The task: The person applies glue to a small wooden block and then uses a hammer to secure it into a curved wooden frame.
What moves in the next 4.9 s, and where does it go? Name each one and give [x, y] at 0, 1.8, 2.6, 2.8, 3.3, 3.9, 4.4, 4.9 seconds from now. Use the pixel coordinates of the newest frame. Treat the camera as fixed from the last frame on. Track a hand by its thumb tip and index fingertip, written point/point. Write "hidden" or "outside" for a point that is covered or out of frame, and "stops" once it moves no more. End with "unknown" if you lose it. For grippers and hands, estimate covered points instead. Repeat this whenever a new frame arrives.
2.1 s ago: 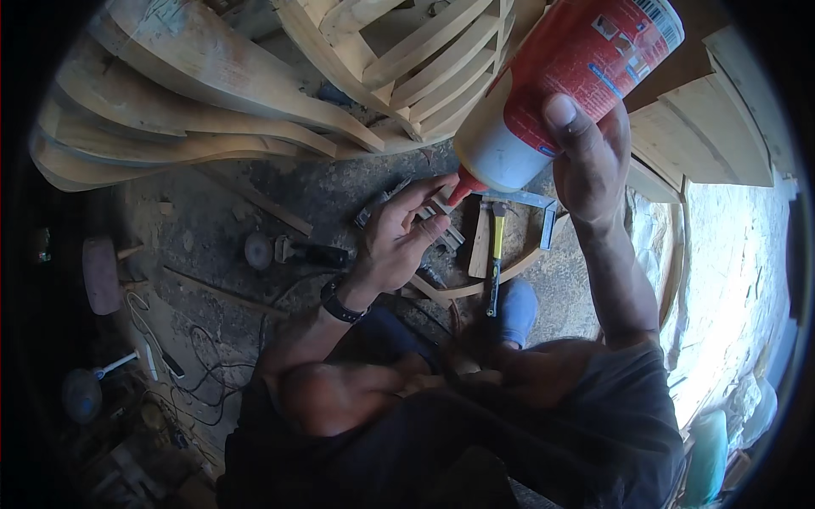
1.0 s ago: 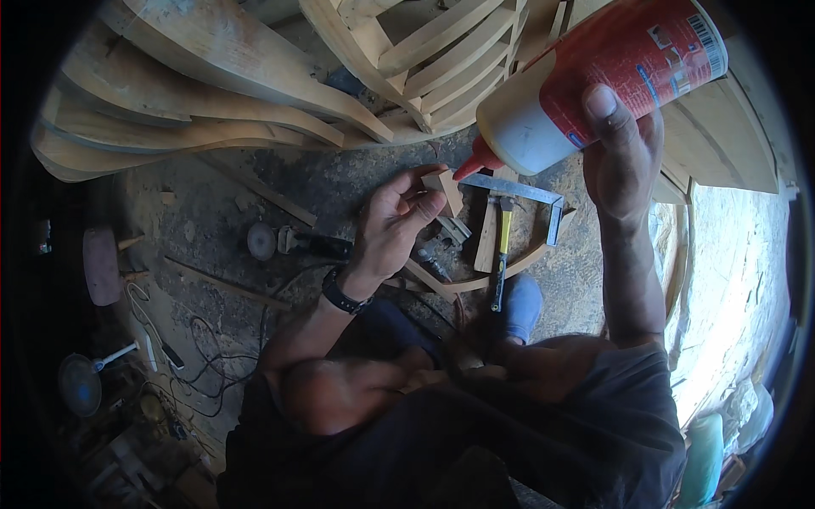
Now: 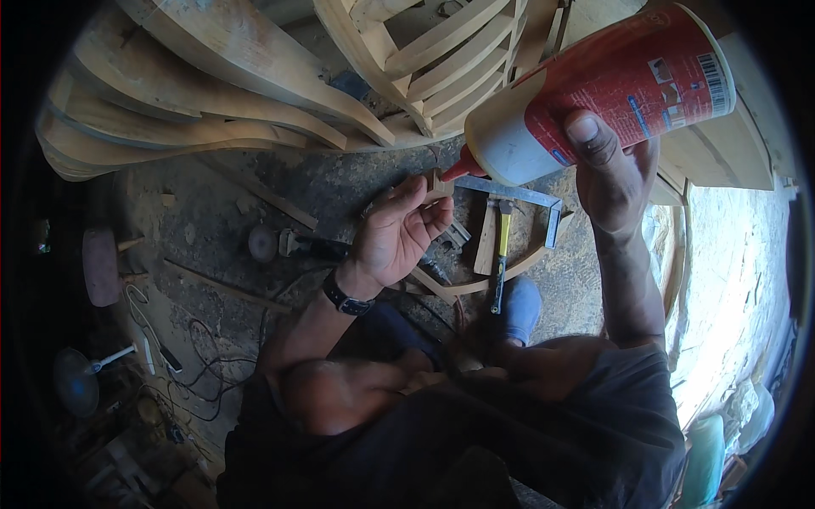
red and white glue bottle: [592, 97] [590, 93] [580, 90] [581, 89] [516, 137] [482, 178] [447, 202] [482, 208]
small wooden block: [436, 186] [453, 195] [449, 201] [449, 201] [408, 203] [419, 228] [405, 212] [419, 194]
left hand: [413, 183]/[432, 176] [444, 204]/[450, 175] [462, 222]/[446, 183] [462, 220]/[446, 181] [455, 207]/[442, 165] [473, 219]/[461, 196] [454, 209]/[439, 193] [475, 219]/[446, 199]
right hand: [580, 121]/[568, 83] [597, 98]/[583, 71] [585, 95]/[575, 64] [587, 93]/[576, 63] [548, 107]/[518, 109] [510, 143]/[477, 150] [471, 221]/[475, 174] [468, 209]/[466, 183]

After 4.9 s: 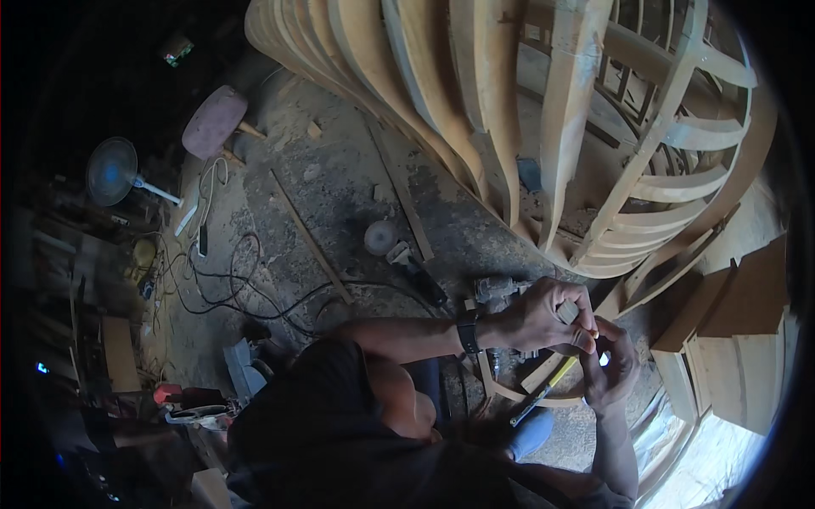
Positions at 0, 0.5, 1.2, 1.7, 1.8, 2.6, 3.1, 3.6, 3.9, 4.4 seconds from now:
red and white glue bottle: [595, 346] [598, 331] [586, 328] [581, 331] [576, 330] [572, 331] [573, 330] [571, 330] [572, 334] [567, 342]
small wooden block: [567, 310] [571, 312] [566, 310] [561, 316] [558, 317] [537, 317] stops
left hand: [590, 351]/[580, 325] [577, 362]/[575, 317] [574, 355]/[575, 309] [568, 351]/[568, 314] [565, 353]/[566, 316] [548, 345]/[553, 312] [547, 344]/[555, 312] [547, 347]/[552, 314] [546, 350]/[554, 316] [538, 357]/[551, 321]
right hand: [584, 341]/[594, 322] [617, 327]/[625, 315] [627, 328]/[636, 320] [613, 340]/[625, 336] [612, 340]/[623, 337] [598, 357]/[608, 343] [599, 359]/[608, 344] [597, 358]/[604, 340] [598, 363]/[600, 348] [598, 368]/[599, 358]

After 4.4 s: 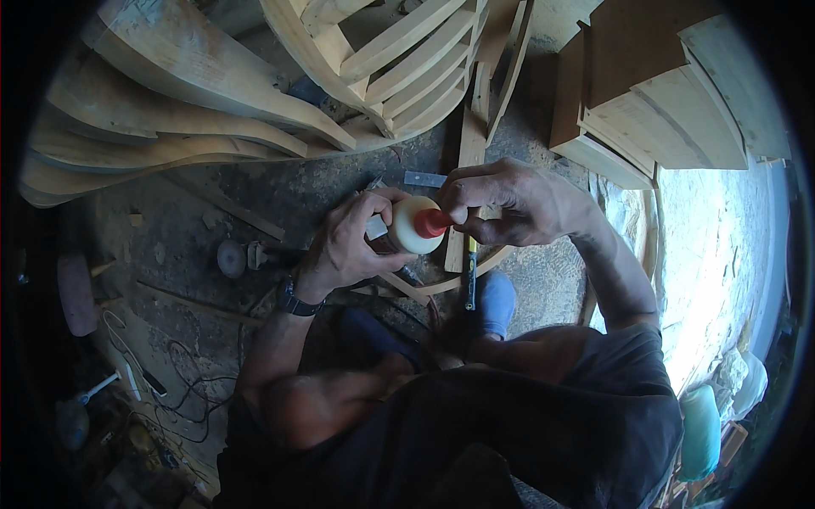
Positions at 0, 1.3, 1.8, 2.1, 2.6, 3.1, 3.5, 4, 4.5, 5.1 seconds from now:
red and white glue bottle: [418, 225] [417, 232] [414, 231] [413, 223] [405, 210] [402, 208] [403, 207] [404, 211] [395, 202] [391, 198]
small wooden block: [376, 228] [372, 229] [368, 230] [367, 226] [361, 221] [357, 223] [361, 224] [359, 227] [351, 223] [352, 220]
left hand: [411, 255]/[387, 216] [411, 264]/[384, 221] [409, 262]/[383, 217] [409, 256]/[379, 215] [405, 240]/[371, 206] [400, 236]/[367, 206] [398, 234]/[369, 207] [399, 237]/[369, 210] [397, 229]/[360, 204] [391, 224]/[360, 202]
right hand: [472, 228]/[460, 220] [472, 227]/[458, 220] [466, 223]/[455, 209] [466, 227]/[452, 205] [460, 211]/[455, 190] [465, 215]/[460, 195] [470, 215]/[459, 198] [469, 221]/[466, 213] [455, 206]/[452, 176] [453, 203]/[455, 192]

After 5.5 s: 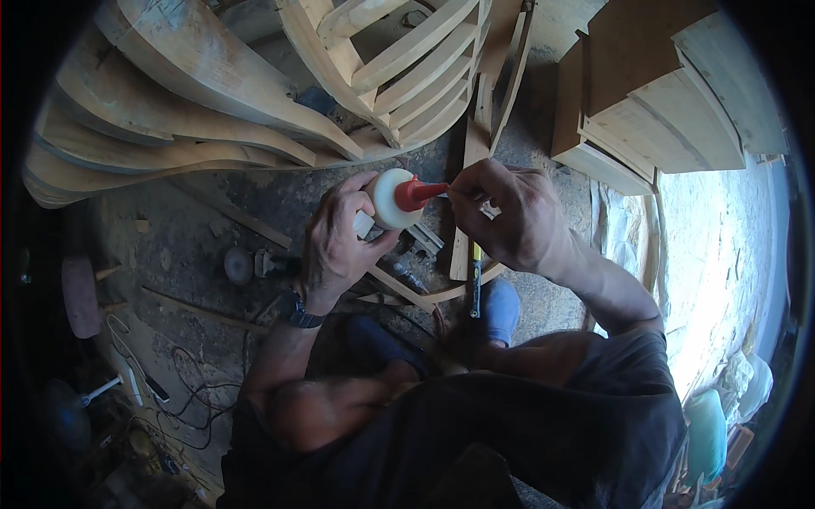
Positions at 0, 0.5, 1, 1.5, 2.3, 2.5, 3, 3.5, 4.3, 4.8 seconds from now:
red and white glue bottle: [397, 200] [417, 224] [389, 220] [392, 223] [401, 220] [403, 220] [406, 219] [398, 220] [416, 205] [497, 181]
small wooden block: [363, 224] [375, 231] [342, 221] [347, 224] [356, 222] [359, 222] [361, 221] [355, 222] [369, 223] [368, 200]
left hand: [395, 226]/[368, 204] [425, 256]/[386, 213] [397, 245]/[354, 205] [402, 247]/[359, 206] [409, 246]/[366, 207] [411, 245]/[369, 206] [410, 246]/[368, 207] [406, 247]/[365, 208] [429, 236]/[381, 206] [356, 210]/[365, 169]
right hand: [453, 203]/[464, 191] [451, 202]/[456, 184] [506, 121]/[509, 126] [524, 166]/[531, 165] [524, 159]/[532, 164] [524, 163]/[530, 167] [525, 161]/[524, 156] [518, 160]/[525, 166] [441, 192]/[406, 243] [531, 129]/[473, 136]

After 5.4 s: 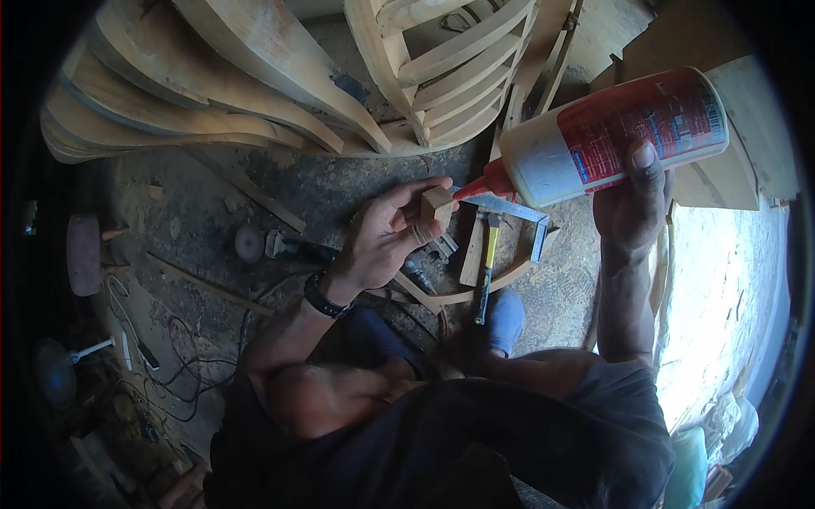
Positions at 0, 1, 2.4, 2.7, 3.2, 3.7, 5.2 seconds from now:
small wooden block: [438, 204] [432, 209] [434, 213] [431, 214] [435, 212] [439, 212] [420, 173]
left hand: [444, 226]/[445, 178] [442, 228]/[442, 184] [444, 233]/[442, 190] [441, 234]/[434, 193] [442, 235]/[437, 194] [445, 235]/[440, 192] [387, 173]/[417, 165]
right hand: [650, 151]/[634, 99] [576, 165]/[573, 119] [594, 156]/[589, 119] [572, 168]/[573, 123] [590, 154]/[587, 116] [594, 156]/[594, 117] [594, 191]/[610, 122]

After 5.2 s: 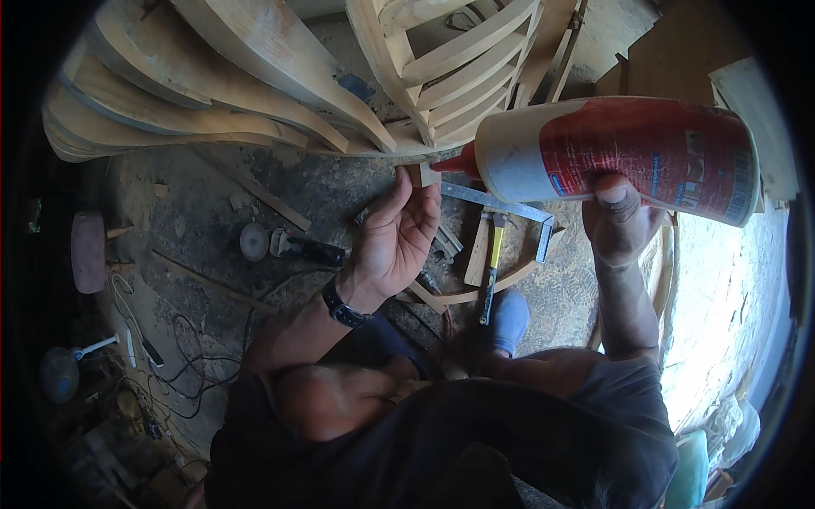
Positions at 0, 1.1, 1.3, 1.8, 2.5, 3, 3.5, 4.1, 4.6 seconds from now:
red and white glue bottle: [605, 150] [617, 162] [611, 163] [614, 164] [600, 171] [554, 172] [565, 151] stops
small wooden block: [424, 173] [422, 166] [418, 164] [418, 163] [382, 175] [417, 193] [494, 192] [487, 173] [474, 149]
left hand: [391, 173]/[421, 166] [388, 169]/[422, 160] [387, 168]/[421, 159] [386, 169]/[420, 158] [355, 181]/[382, 165] [423, 196]/[411, 171] [495, 202]/[481, 180] [487, 179]/[475, 164] [469, 152]/[458, 141]
right hand: [598, 193]/[615, 122] [605, 219]/[612, 145] [597, 221]/[611, 142] [589, 236]/[614, 143] [628, 165]/[605, 153] [572, 169]/[563, 162] [568, 159]/[557, 152] [561, 171]/[551, 166] [507, 164]/[509, 162]

